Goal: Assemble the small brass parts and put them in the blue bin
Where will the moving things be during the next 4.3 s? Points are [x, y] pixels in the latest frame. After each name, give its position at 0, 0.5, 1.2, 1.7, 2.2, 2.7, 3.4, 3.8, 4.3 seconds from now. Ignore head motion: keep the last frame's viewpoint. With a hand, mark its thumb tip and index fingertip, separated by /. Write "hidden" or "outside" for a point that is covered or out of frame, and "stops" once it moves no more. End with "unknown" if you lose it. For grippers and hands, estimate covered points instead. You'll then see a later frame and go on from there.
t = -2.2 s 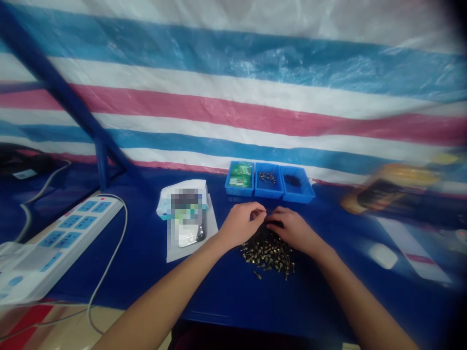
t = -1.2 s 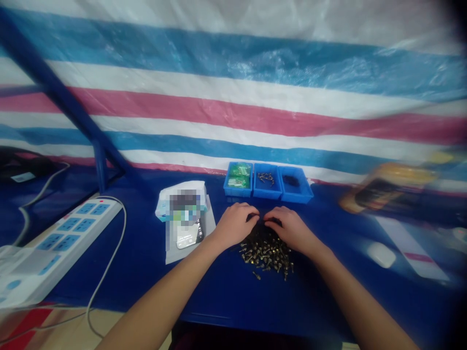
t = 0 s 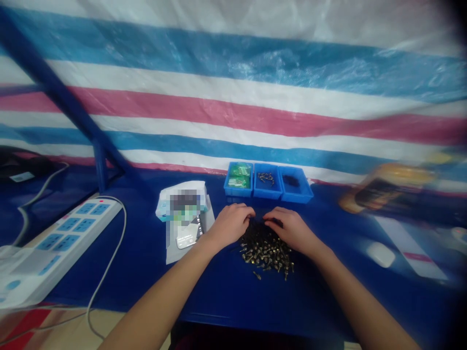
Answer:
left hand: [247, 218]/[255, 219] [247, 216]/[256, 214] [254, 212]/[264, 211] [261, 220]/[268, 217] [261, 217]/[265, 216] [262, 216]/[263, 216] [262, 216]/[263, 216] [262, 211]/[262, 210] [265, 210]/[261, 209]
right hand: [267, 222]/[262, 221] [268, 223]/[262, 221] [268, 221]/[263, 219] [269, 218]/[266, 216] [268, 219]/[266, 216] [269, 217]/[266, 213] [294, 193]/[292, 202] [272, 213]/[269, 212] [264, 218]/[261, 218]

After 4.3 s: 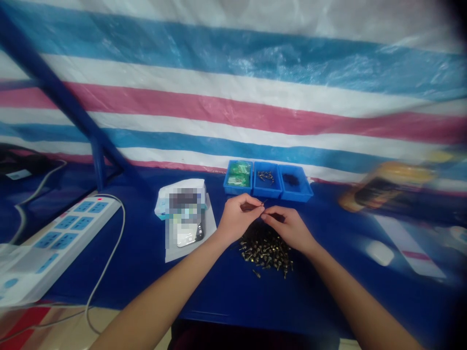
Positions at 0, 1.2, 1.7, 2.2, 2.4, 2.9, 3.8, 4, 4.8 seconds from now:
left hand: [265, 208]/[261, 207] [262, 206]/[258, 206] [266, 213]/[264, 213] [267, 215]/[265, 215] [267, 212]/[266, 212] [262, 209]/[263, 212] [261, 221]/[261, 220] [261, 221]/[261, 220] [260, 226]/[262, 224]
right hand: [264, 217]/[260, 216] [289, 193]/[287, 199] [272, 210]/[269, 207] [270, 211]/[269, 217] [273, 207]/[276, 220] [287, 197]/[285, 198] [276, 219]/[267, 213] [276, 217]/[266, 214] [295, 192]/[298, 187]

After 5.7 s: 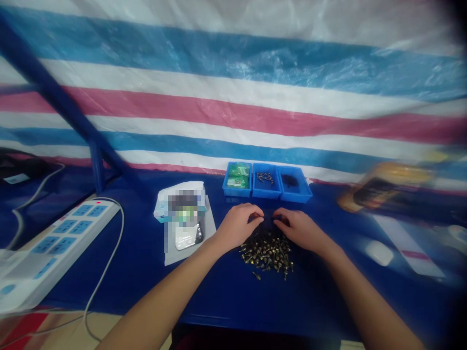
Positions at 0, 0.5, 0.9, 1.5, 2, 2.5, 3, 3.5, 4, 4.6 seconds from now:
small brass part: [263, 217] [265, 217] [270, 214] [278, 202] hidden hidden hidden hidden hidden hidden
small brass part: hidden hidden hidden hidden hidden [270, 220] [266, 219] [269, 214] [278, 210] hidden
left hand: [262, 219]/[265, 219] [263, 213]/[265, 214] [264, 211]/[266, 208] [252, 220]/[258, 217] [257, 227]/[260, 225] [267, 219]/[266, 221] [268, 217]/[267, 223] [266, 212]/[263, 224] [264, 215]/[264, 220] [260, 224]/[261, 223]
right hand: [276, 222]/[272, 220] [270, 221]/[267, 222] [272, 213]/[273, 222] [280, 206]/[277, 205] [281, 225]/[275, 223] [275, 223]/[272, 220] [269, 221]/[265, 219] [272, 215]/[275, 226] [279, 202]/[281, 215] [268, 223]/[261, 218]

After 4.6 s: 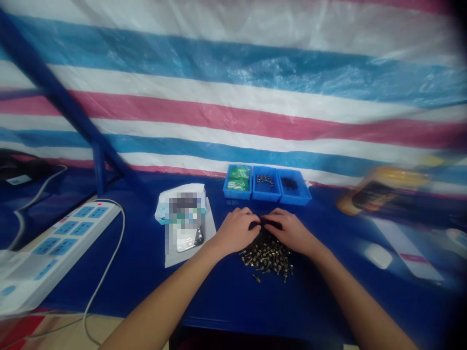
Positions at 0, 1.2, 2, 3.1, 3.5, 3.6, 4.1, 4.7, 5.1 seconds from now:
small brass part: hidden hidden hidden hidden [271, 228] [270, 226] [269, 219] [269, 213] [268, 214]
left hand: [260, 226]/[261, 225] [264, 217]/[265, 224] [263, 215]/[266, 218] [264, 219]/[265, 219] [271, 228]/[269, 227] [271, 228]/[268, 227] [269, 221]/[268, 223] [267, 217]/[267, 212] [264, 215]/[265, 211]
right hand: [268, 225]/[261, 221] [267, 220]/[266, 217] [294, 200]/[296, 196] [290, 231]/[287, 232] [274, 231]/[271, 232] [273, 228]/[270, 228] [272, 218]/[269, 219] [273, 214]/[272, 222] [273, 214]/[272, 215]

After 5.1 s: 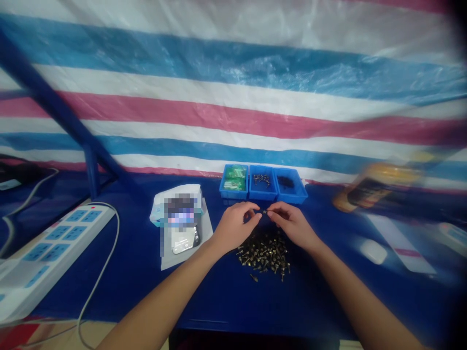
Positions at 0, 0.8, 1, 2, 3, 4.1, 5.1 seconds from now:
left hand: [260, 214]/[261, 210] [260, 217]/[261, 214] [259, 217]/[260, 215] [255, 225]/[258, 227] [255, 225]/[257, 227] [257, 225]/[258, 225] [266, 222]/[264, 220]
right hand: [270, 213]/[268, 214] [273, 206]/[275, 214] [275, 207]/[273, 205] [270, 223]/[266, 226] [274, 222]/[269, 223] [276, 218]/[274, 219] [266, 218]/[266, 216]

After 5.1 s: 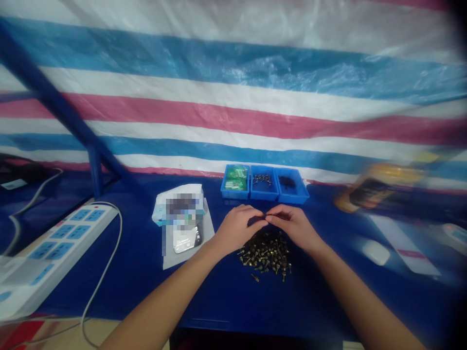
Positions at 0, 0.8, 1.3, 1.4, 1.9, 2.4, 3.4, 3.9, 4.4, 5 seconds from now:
left hand: [267, 222]/[265, 220] [262, 217]/[262, 221] [264, 221]/[264, 222] [265, 221]/[264, 223] [266, 220]/[267, 222] [260, 222]/[262, 219] [259, 222]/[259, 225] [258, 219]/[263, 217] [261, 217]/[264, 213] [264, 220]/[267, 219]
right hand: [268, 218]/[267, 216] [279, 205]/[282, 199] [269, 218]/[267, 220] [269, 217]/[268, 222] [271, 213]/[277, 227] [281, 210]/[282, 208] [271, 219]/[272, 212] [274, 215]/[273, 209] [268, 227]/[263, 219] [268, 219]/[264, 219]

